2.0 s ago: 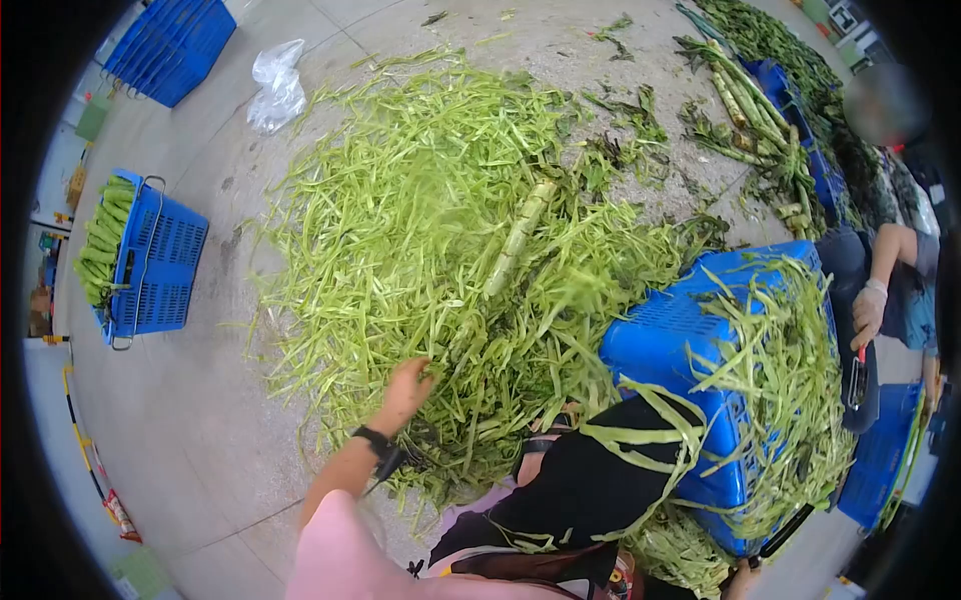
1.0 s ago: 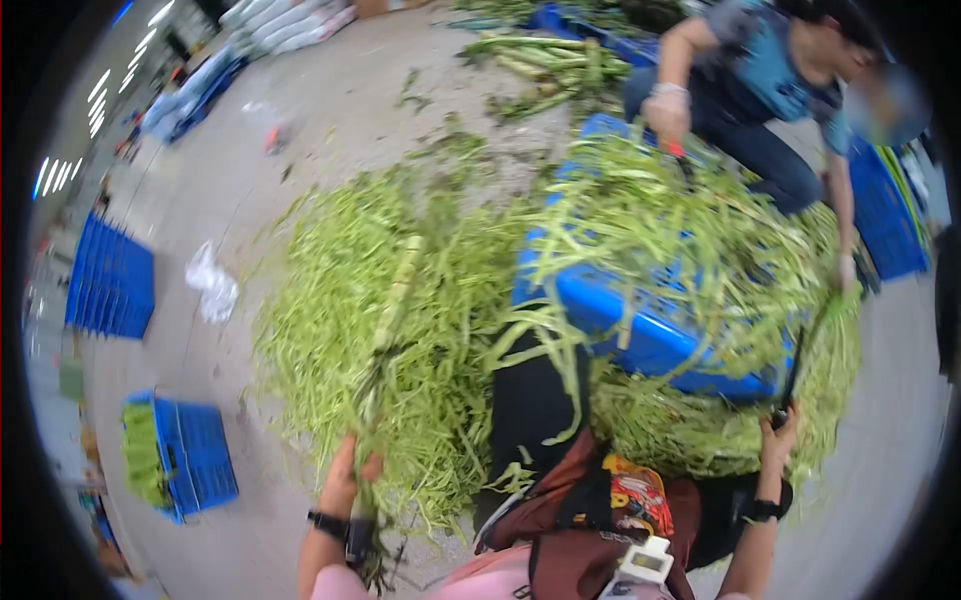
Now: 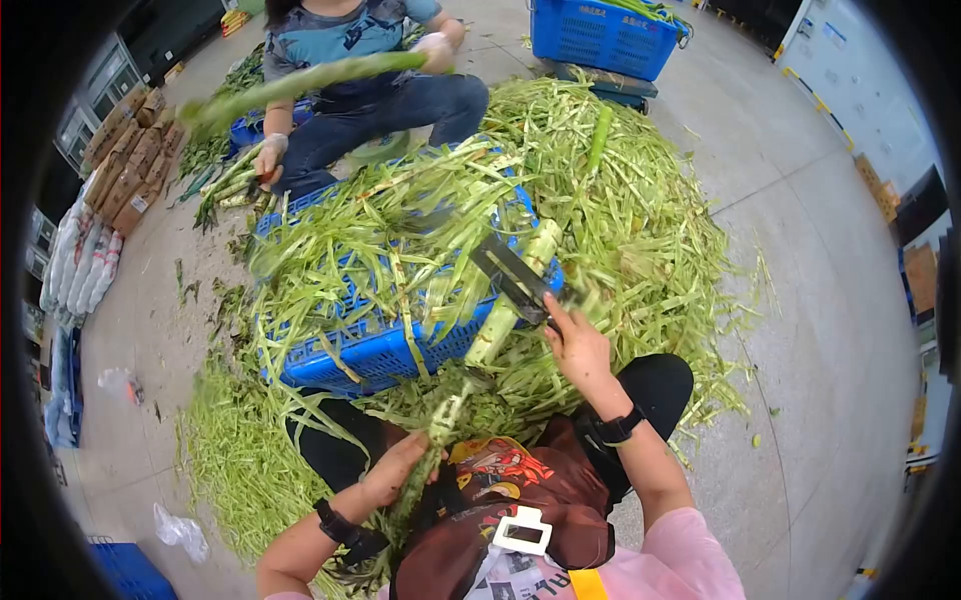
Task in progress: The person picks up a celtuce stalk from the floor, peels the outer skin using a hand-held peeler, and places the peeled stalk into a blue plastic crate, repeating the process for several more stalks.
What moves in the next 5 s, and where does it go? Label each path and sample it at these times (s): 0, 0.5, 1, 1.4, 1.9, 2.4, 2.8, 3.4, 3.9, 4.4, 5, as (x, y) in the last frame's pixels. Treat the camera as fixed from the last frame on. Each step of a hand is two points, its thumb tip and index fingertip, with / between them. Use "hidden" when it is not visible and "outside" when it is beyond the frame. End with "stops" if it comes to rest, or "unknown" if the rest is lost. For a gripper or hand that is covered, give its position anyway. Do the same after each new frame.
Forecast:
black slotted peeler knife: (514, 280) (448, 382) (550, 254) (591, 221) (562, 241) (566, 241) (605, 221) (568, 253) (556, 242) (580, 231) (554, 244)
left hand: (421, 435)/(438, 437) (415, 422)/(442, 459) (422, 426)/(444, 447) (422, 427)/(437, 416) (423, 424)/(447, 439) (425, 418)/(450, 435) (430, 427)/(448, 438) (442, 437)/(454, 424) (424, 427)/(452, 434) (428, 430)/(452, 433) (424, 420)/(443, 431)
right hand: (550, 332)/(553, 296) (509, 408)/(485, 383) (576, 303)/(579, 275) (594, 278)/(592, 262) (584, 288)/(582, 281) (578, 296)/(577, 272) (607, 273)/(611, 258) (581, 308)/(584, 282) (568, 301)/(570, 277) (585, 291)/(589, 268) (576, 301)/(578, 276)

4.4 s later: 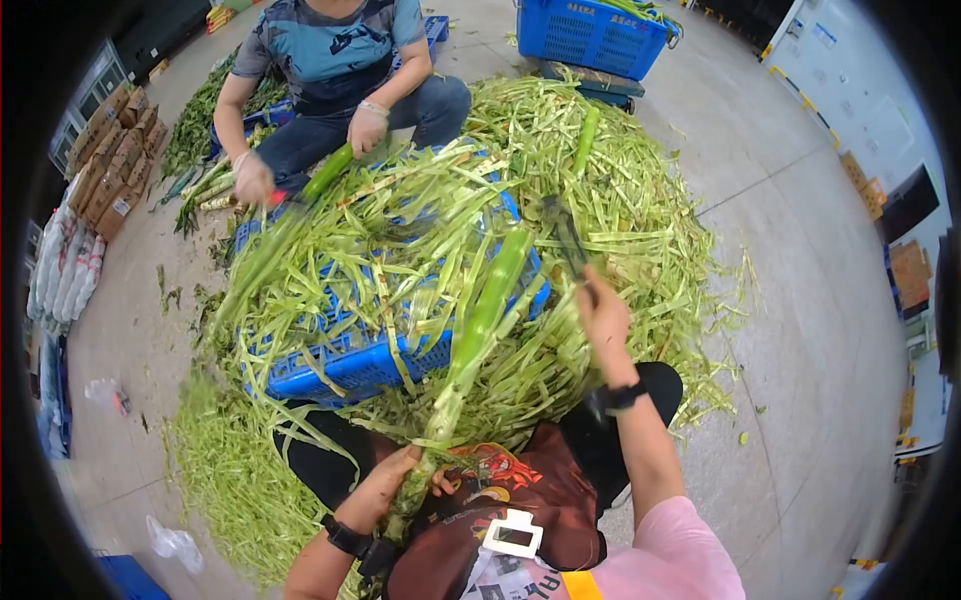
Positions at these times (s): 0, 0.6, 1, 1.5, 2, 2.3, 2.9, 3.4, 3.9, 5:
black slotted peeler knife: (568, 240) (541, 254) (573, 228) (513, 264) (572, 227) (456, 372) (458, 356) (524, 253) (552, 236) (520, 246)
left hand: (417, 448)/(441, 449) (413, 438)/(432, 447) (415, 438)/(438, 448) (400, 432)/(433, 456) (421, 459)/(432, 442) (414, 450)/(433, 450) (399, 442)/(432, 466) (401, 453)/(428, 454) (420, 467)/(413, 430) (392, 461)/(417, 467)
right hand: (573, 301)/(577, 278) (564, 313)/(566, 287) (575, 282)/(580, 260) (543, 312)/(542, 294) (570, 285)/(574, 258) (514, 396)/(502, 372) (530, 358)/(520, 335) (554, 300)/(559, 276) (564, 286)/(574, 264) (552, 287)/(557, 291)

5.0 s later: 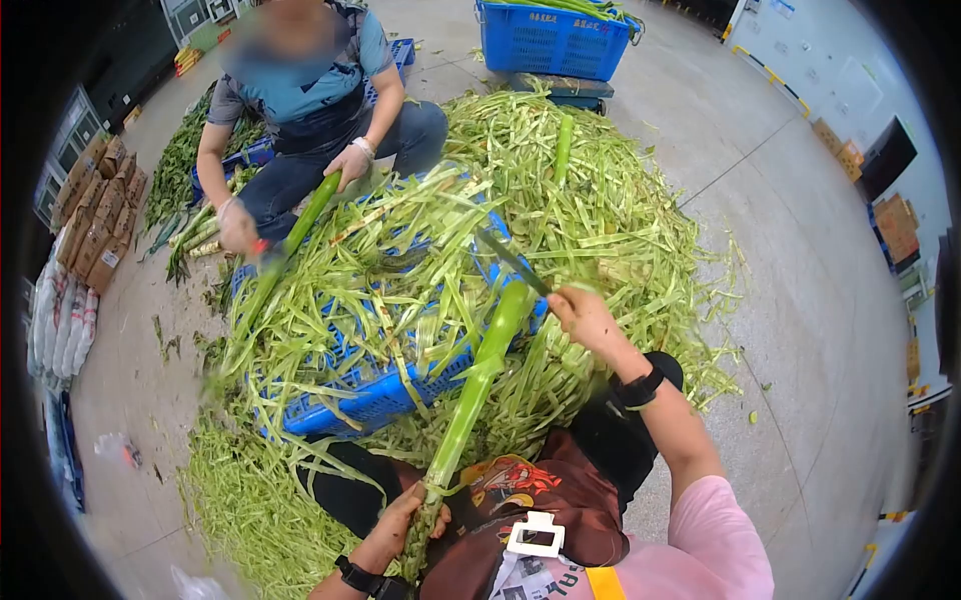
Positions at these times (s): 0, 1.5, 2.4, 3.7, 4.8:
long celtuce stalk with leafy top: (470, 402) (292, 346) (598, 152) hidden hidden
black slotted peeler knife: (515, 264) (574, 254) (671, 274) outside outside
left hand: (417, 485)/(443, 488) (303, 403)/(311, 408) (561, 183)/(513, 180) outside/(309, 597) (309, 522)/(292, 524)
right hand: (550, 300)/(555, 302) (588, 298)/(583, 312) (666, 315)/(657, 322) outside (294, 569)/(282, 546)

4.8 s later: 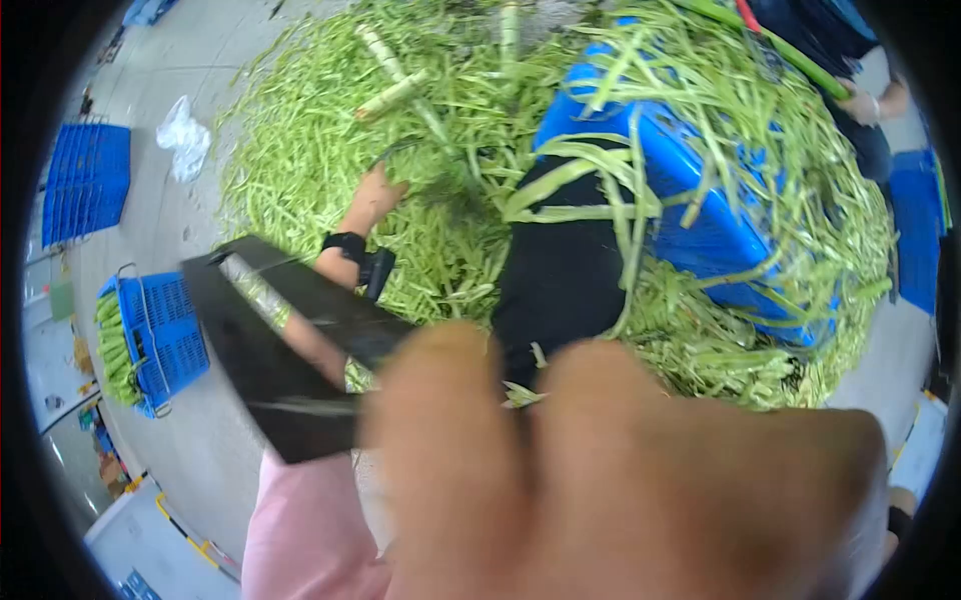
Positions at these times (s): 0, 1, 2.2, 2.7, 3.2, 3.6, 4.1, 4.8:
black slotted peeler knife: (308, 352) (758, 300) (828, 338) (831, 390) (819, 412) (844, 329) (812, 317) (802, 342)
short celtuce piece: (390, 97) outside hidden (804, 450) (873, 473) (890, 431) (899, 432) (907, 437)
left hand: (407, 184)/(380, 164) (419, 91)/(423, 67) (786, 327)/(772, 321) (692, 347)/(666, 325) (739, 403)/(728, 392) (806, 340)/(795, 352) (776, 324)/(771, 354) (784, 318)/(780, 344)
right hand: (647, 409)/(666, 317) (785, 402)/(780, 381) (800, 392)/(824, 372) (802, 414)/(820, 406) (789, 442)/(806, 431) (815, 387)/(840, 370) (804, 385)/(826, 368) (791, 403)/(812, 384)

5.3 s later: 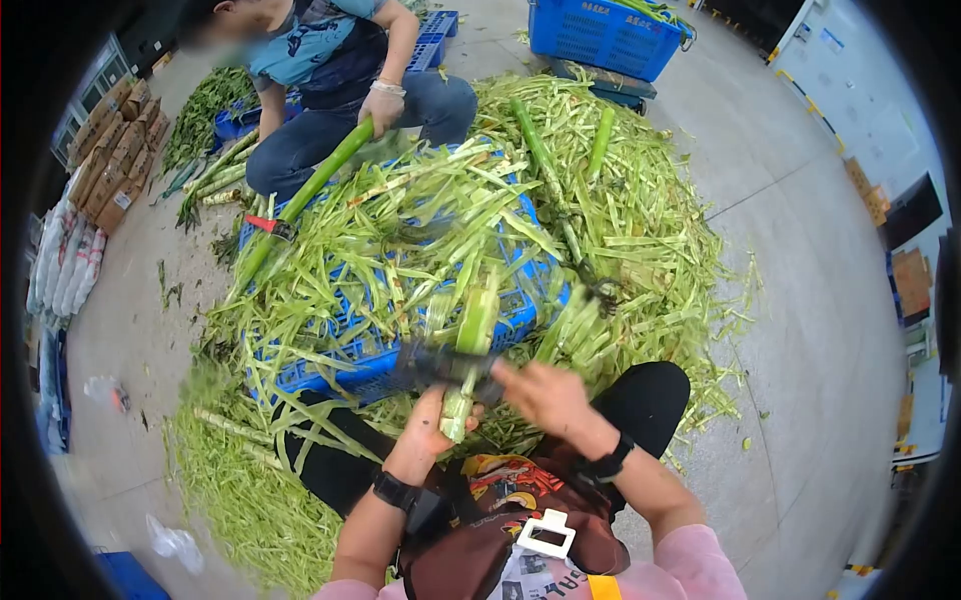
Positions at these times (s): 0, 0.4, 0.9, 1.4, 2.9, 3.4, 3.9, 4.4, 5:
black slotted peeler knife: (451, 371) (447, 381) (532, 267) (531, 272) (462, 331) (522, 259) (442, 371) (454, 352) (546, 255)
right hand: (518, 381)/(512, 351) (516, 391)/(507, 363) (556, 319)/(558, 292) (549, 341)/(552, 310) (524, 363)/(519, 336) (553, 315)/(553, 289) (507, 387)/(494, 361) (519, 370)/(508, 343) (559, 315)/(564, 289)

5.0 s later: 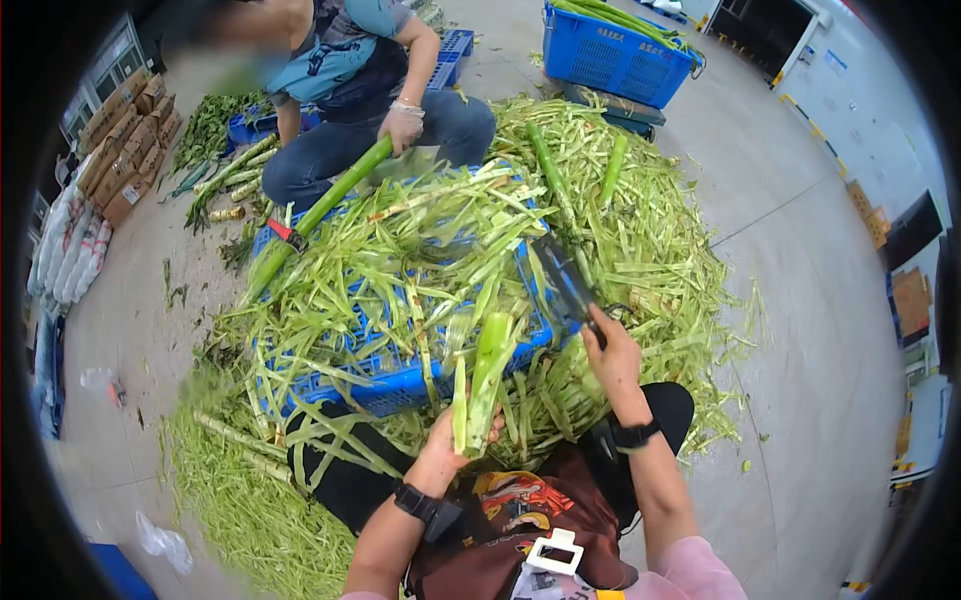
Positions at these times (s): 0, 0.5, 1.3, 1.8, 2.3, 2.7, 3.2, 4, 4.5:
black slotted peeler knife: (566, 280) (526, 313) (477, 366) (523, 325) (503, 333) (514, 345) (594, 331) (481, 378) (538, 307)
short celtuce piece: (485, 382) (486, 382) (482, 387) (486, 381) (488, 373) (486, 395) (506, 433) (496, 420) (483, 408)
left hand: (465, 389)/(490, 393) (470, 395)/(491, 394) (458, 387)/(499, 387) (493, 404)/(486, 402) (494, 403)/(485, 400) (492, 410)/(495, 394) (476, 455)/(508, 396) (477, 398)/(507, 410) (461, 395)/(492, 398)
right hand: (576, 338)/(583, 313) (563, 363)/(565, 336) (535, 387)/(532, 360) (550, 369)/(560, 360) (535, 368)/(548, 356) (527, 399)/(540, 387) (561, 382)/(563, 372) (550, 390)/(536, 365) (561, 363)/(560, 335)

